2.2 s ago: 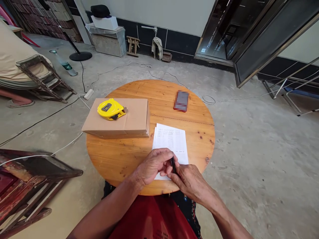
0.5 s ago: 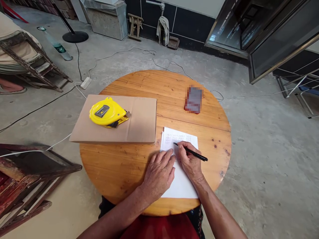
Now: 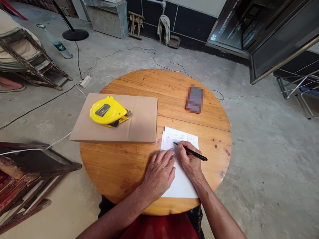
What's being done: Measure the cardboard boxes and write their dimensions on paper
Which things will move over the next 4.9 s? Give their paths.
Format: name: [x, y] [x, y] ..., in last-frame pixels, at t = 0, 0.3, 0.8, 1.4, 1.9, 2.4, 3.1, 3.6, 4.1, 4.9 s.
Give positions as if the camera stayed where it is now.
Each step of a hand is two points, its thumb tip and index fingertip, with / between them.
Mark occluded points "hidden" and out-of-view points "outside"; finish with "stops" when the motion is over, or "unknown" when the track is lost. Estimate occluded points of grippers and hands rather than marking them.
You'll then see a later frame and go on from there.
black pen: [191, 151] [189, 151] [193, 152] [196, 155] [196, 157] [200, 157] [203, 158] stops

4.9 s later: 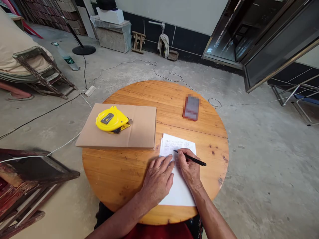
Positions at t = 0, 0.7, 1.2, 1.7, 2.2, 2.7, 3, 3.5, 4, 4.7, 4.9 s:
black pen: [190, 158] [204, 161] [196, 167] [192, 157] stops
yellow tape measure: [112, 120] [112, 120] [112, 120] [112, 120] [112, 120] [112, 120] [115, 127] [171, 127] [183, 165] [187, 186] [193, 172]
brown cardboard box: [119, 127] [119, 127] [119, 127] [119, 127] [124, 129] [131, 132] [133, 132] [134, 131] [131, 143] [126, 142] [126, 142]
white paper sheets: [177, 170] [177, 170] [177, 170] [177, 170] [177, 170] [177, 170] [177, 170] [177, 170] [177, 170] [177, 170] [189, 159]
left hand: [171, 173]/[176, 163] [170, 173]/[175, 163] [172, 168]/[176, 157] [143, 186]/[150, 178] [84, 139]/[84, 127] [97, 155]/[95, 142] [97, 154]/[95, 141] [96, 142]/[105, 130] [83, 166]/[86, 146] [164, 200]/[169, 183] [169, 195]/[175, 179]
right hand: [180, 151]/[178, 153] [192, 152]/[189, 146] [194, 161]/[186, 148] [193, 159]/[183, 148] [154, 143]/[157, 131] [131, 142]/[137, 116] [114, 140]/[119, 115] [170, 126]/[168, 122] [187, 168]/[173, 148] [180, 191]/[186, 169] [188, 179]/[192, 161]

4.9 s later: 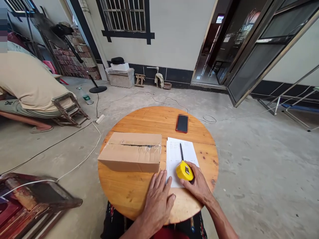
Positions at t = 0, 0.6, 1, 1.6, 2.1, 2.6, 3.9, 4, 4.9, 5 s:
yellow tape measure: [185, 172] [172, 159] [183, 162] [159, 213] [149, 212] [154, 213] [196, 142] [192, 139] stops
brown cardboard box: [132, 151] [138, 152] [145, 154] stops
right hand: [183, 180]/[185, 164] [176, 164]/[172, 153] [187, 169]/[184, 156] [166, 229]/[163, 186] [170, 206]/[167, 182] [159, 220]/[159, 193] unknown

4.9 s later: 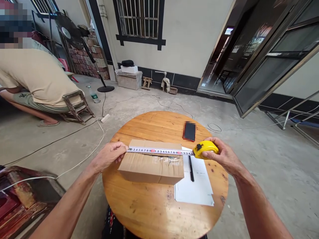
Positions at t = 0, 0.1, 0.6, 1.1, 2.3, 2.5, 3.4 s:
yellow tape measure: [205, 149] [205, 150] [204, 151] [202, 152] [202, 155] stops
left hand: [128, 147]/[122, 156] [128, 147]/[123, 155] [130, 148]/[124, 155] [130, 147]/[123, 155] [129, 147]/[124, 154] [129, 147]/[124, 154] [133, 145]/[131, 148]
right hand: [202, 152]/[204, 143] [203, 153]/[203, 142] [203, 156]/[204, 145] [200, 160]/[198, 148] [204, 158]/[188, 155] [206, 158]/[189, 155] unknown

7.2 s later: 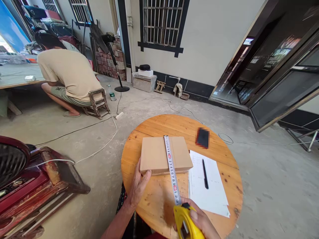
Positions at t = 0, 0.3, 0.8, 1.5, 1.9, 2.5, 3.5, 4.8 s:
black pen: [205, 174] [205, 174] [205, 174] [205, 174] [205, 174] hidden [223, 179] [221, 176]
yellow tape measure: [188, 224] [188, 225] [192, 224] [201, 235] [189, 188] [170, 143] stops
brown cardboard box: [165, 155] [166, 155] [166, 155] [166, 155] [166, 155] [164, 155] [157, 143] [157, 143]
white paper sheets: [207, 182] [207, 182] [207, 182] [207, 182] [207, 182] [207, 182] [212, 182] [201, 187]
left hand: [149, 168]/[144, 154] [149, 168]/[145, 153] [143, 170]/[136, 156] [150, 194]/[146, 174] [143, 189]/[135, 170] [151, 169]/[140, 156] [201, 218]/[207, 202] [198, 194]/[203, 190]
right hand: [188, 207]/[176, 202] [187, 207]/[175, 203] [195, 223]/[179, 201] outside/[188, 197] [187, 197]/[179, 168] [189, 160]/[190, 150] [225, 184]/[215, 178] [211, 168]/[208, 170]

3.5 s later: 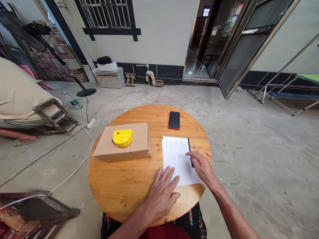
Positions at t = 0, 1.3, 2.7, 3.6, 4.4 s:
black pen: [190, 153] [187, 149] [184, 149] stops
white paper sheets: [180, 160] [176, 166] stops
left hand: [177, 194]/[180, 178] [172, 175]/[176, 169] [172, 174]/[175, 167] stops
right hand: [192, 157]/[185, 154] [179, 147]/[178, 149] [177, 147]/[175, 150] stops

